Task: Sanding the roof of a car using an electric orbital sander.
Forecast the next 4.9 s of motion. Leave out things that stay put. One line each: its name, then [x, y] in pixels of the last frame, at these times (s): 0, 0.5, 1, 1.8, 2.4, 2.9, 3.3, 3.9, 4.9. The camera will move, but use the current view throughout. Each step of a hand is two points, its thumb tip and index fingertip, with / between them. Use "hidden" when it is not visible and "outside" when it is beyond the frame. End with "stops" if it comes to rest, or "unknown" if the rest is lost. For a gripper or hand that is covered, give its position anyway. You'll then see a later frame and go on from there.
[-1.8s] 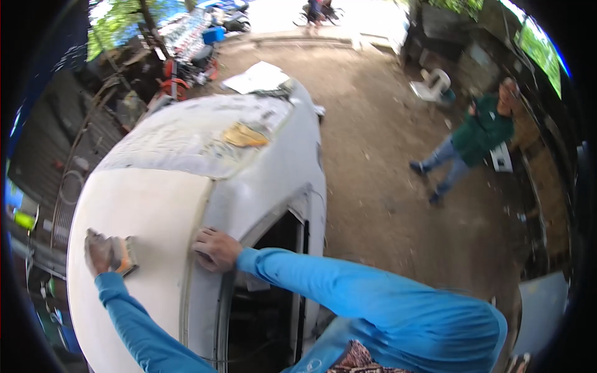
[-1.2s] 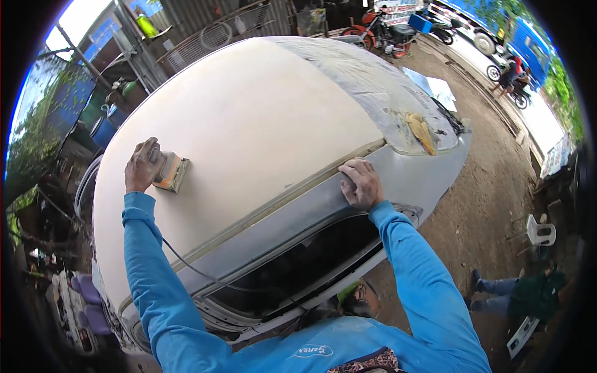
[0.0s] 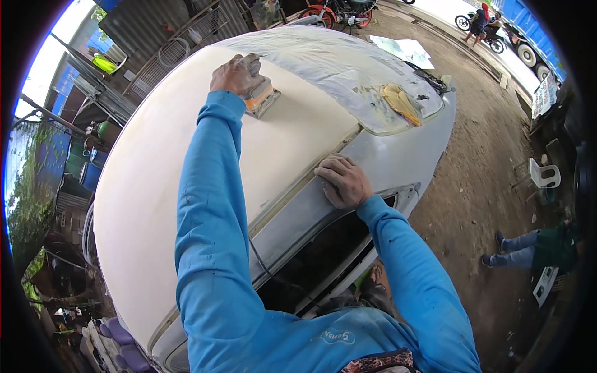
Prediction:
orange and grey corded orbital sander: [258, 93] [181, 146] [134, 251] [224, 153] [258, 157] [145, 258] [149, 304] [231, 187] [200, 183]
left hand: [261, 79]/[253, 60] [178, 133]/[166, 116] [125, 240]/[110, 231] [223, 138]/[210, 117] [256, 145]/[247, 118] [135, 250]/[118, 241] [136, 299]/[120, 295] [226, 172]/[212, 146] [191, 169]/[181, 146]
right hand: [327, 184]/[319, 171] [330, 180]/[321, 168] [330, 177]/[322, 166] [328, 178]/[320, 167] [327, 179]/[318, 167] [327, 178]/[319, 168] [327, 176]/[319, 165] [395, 273]/[395, 265] [490, 340]/[505, 313]

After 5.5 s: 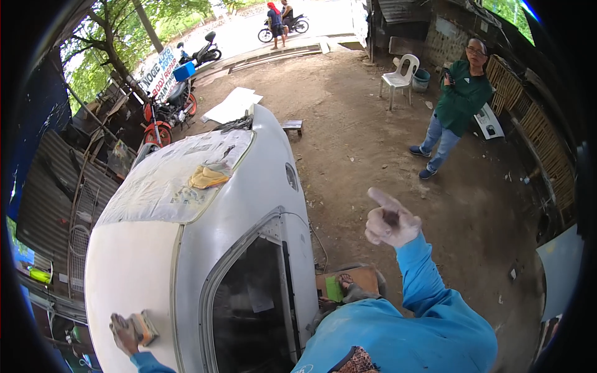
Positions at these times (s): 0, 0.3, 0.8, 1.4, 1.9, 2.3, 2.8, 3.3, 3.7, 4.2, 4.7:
orange and grey corded orbital sander: [140, 328] [146, 272] [124, 317] [124, 339] [126, 355] [112, 303] [114, 255] [117, 240] [117, 237] [125, 235] [135, 286]
left hand: [127, 322]/[113, 313] [135, 261]/[121, 248] [111, 308]/[104, 306] [119, 352]/[112, 352] [111, 351]/[105, 355] [98, 295]/[90, 295] [104, 244]/[96, 240] [109, 228]/[101, 222] [110, 226]/[102, 221] [117, 226]/[109, 219] [129, 286]/[117, 272]
right hand: [393, 229]/[357, 197] [303, 331]/[252, 303] [313, 273]/[306, 261] [372, 275]/[372, 271] [214, 269]/[203, 263] [188, 275]/[182, 271] [190, 275]/[185, 272] [191, 277]/[184, 273] [191, 277]/[183, 273] [190, 275]/[182, 273] [112, 270]/[122, 298]

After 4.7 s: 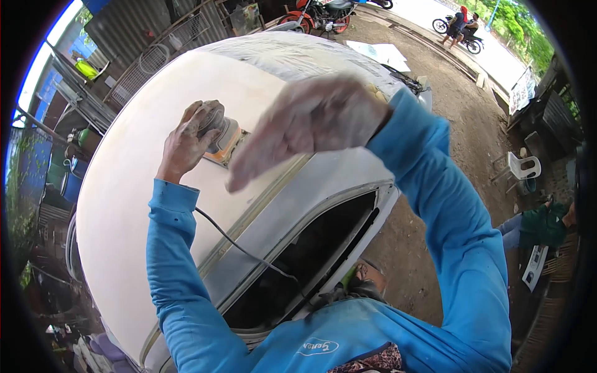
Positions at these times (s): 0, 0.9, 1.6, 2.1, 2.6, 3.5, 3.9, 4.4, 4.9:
orange and grey corded orbital sander: [221, 137] [198, 168] [197, 168] [232, 146] [298, 123] [274, 120] [247, 118] [224, 110] [269, 130]
left hand: [213, 132]/[210, 105] [180, 165]/[182, 138] [179, 160]/[179, 134] [228, 134]/[224, 105] [298, 115]/[300, 84] [266, 108]/[266, 82] [248, 100]/[243, 78] [223, 93]/[215, 76] [264, 110]/[259, 91]
right hand: [290, 103]/[245, 155] [163, 9]/[142, 62] [234, 90]/[222, 139] [320, 179]/[313, 155] [322, 179]/[319, 155] [509, 255]/[530, 245] [390, 227]/[398, 195] [333, 158]/[339, 135] [343, 157]/[348, 133]

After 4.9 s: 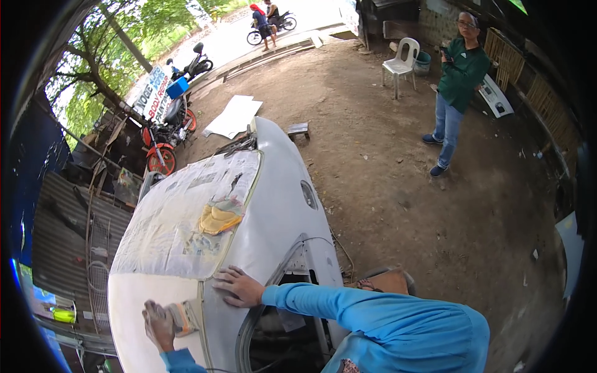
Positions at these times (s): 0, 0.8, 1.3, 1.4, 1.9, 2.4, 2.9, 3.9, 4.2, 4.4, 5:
orange and grey corded orbital sander: [179, 319] [177, 293] [158, 322] [163, 323] [159, 286] [141, 294] [140, 280] [149, 276] [148, 273] [158, 277] [184, 300]
left hand: [165, 312]/[152, 304] [163, 284]/[149, 274] [147, 322]/[135, 321] [151, 319]/[142, 316] [149, 278]/[135, 271] [129, 286]/[114, 283] [131, 272]/[115, 265] [142, 268]/[126, 258] [142, 265]/[123, 252] [150, 266]/[133, 252] [178, 291]/[160, 275]
right hand: [225, 298]/[212, 282] [239, 287]/[233, 272] [238, 297]/[227, 282] [239, 298]/[227, 282] [235, 302]/[220, 289] [232, 299]/[216, 289] [235, 298]/[219, 288] [234, 297]/[218, 287] [234, 296]/[218, 287] stops

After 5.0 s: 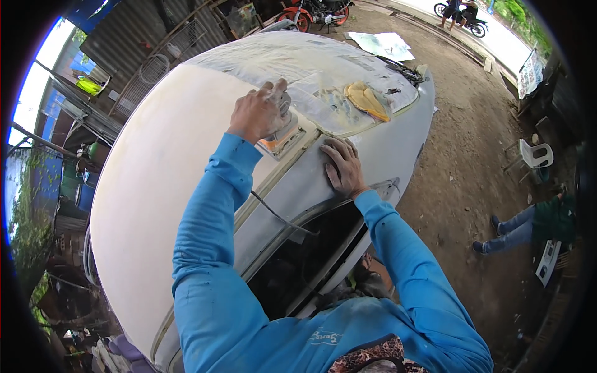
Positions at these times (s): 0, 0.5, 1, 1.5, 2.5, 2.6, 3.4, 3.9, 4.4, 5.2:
orange and grey corded orbital sander: [279, 130] [180, 238] [168, 277] [242, 178] [211, 193] [210, 193] [289, 128] [264, 152] [262, 162] [256, 155]
left hand: [285, 116]/[281, 87] [172, 231]/[155, 214] [159, 275]/[141, 261] [237, 168]/[225, 143] [205, 175]/[184, 159] [205, 179]/[188, 161] [190, 277]/[184, 269] [185, 292]/[180, 289] [189, 298]/[182, 296] [194, 300]/[185, 297]
right hand: [328, 165]/[324, 147] [331, 161]/[326, 143] [331, 160]/[326, 142] [327, 164]/[323, 145] [284, 227]/[279, 198] [267, 228]/[263, 193] [276, 121]/[272, 89] [259, 148]/[245, 120] [260, 156]/[244, 128] [259, 149]/[236, 125]

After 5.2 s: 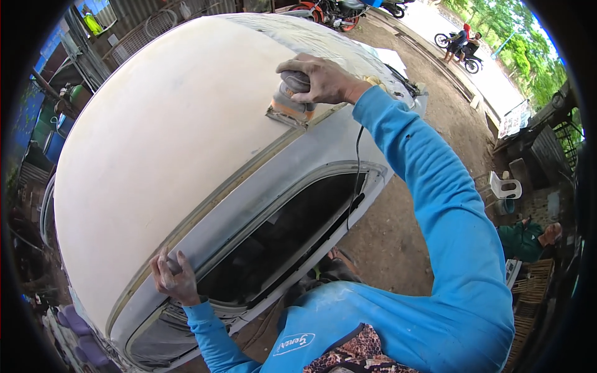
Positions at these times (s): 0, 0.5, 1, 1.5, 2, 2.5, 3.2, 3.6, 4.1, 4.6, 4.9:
orange and grey corded orbital sander: [293, 101] [317, 86] [328, 83] [309, 92] [314, 91] [330, 78] [168, 140] [243, 76] [231, 61] [132, 163] [147, 178]
left hand: [175, 254]/[166, 249] [177, 255]/[167, 250] [178, 255]/[168, 250] [179, 254]/[167, 249] [178, 254]/[168, 249] [181, 255]/[169, 249] [180, 253]/[168, 247] [186, 250]/[171, 246] [189, 251]/[174, 247] [134, 223]/[105, 217] [143, 163]/[113, 148]
right hand: [298, 95]/[282, 68] [320, 82]/[308, 58] [336, 81]/[322, 56] [316, 89]/[302, 62] [320, 88]/[306, 61] [333, 74]/[326, 49] [145, 136]/[142, 113] [223, 51]/[233, 44] [213, 35]/[223, 34] [106, 143]/[115, 130] [165, 140]/[161, 118]

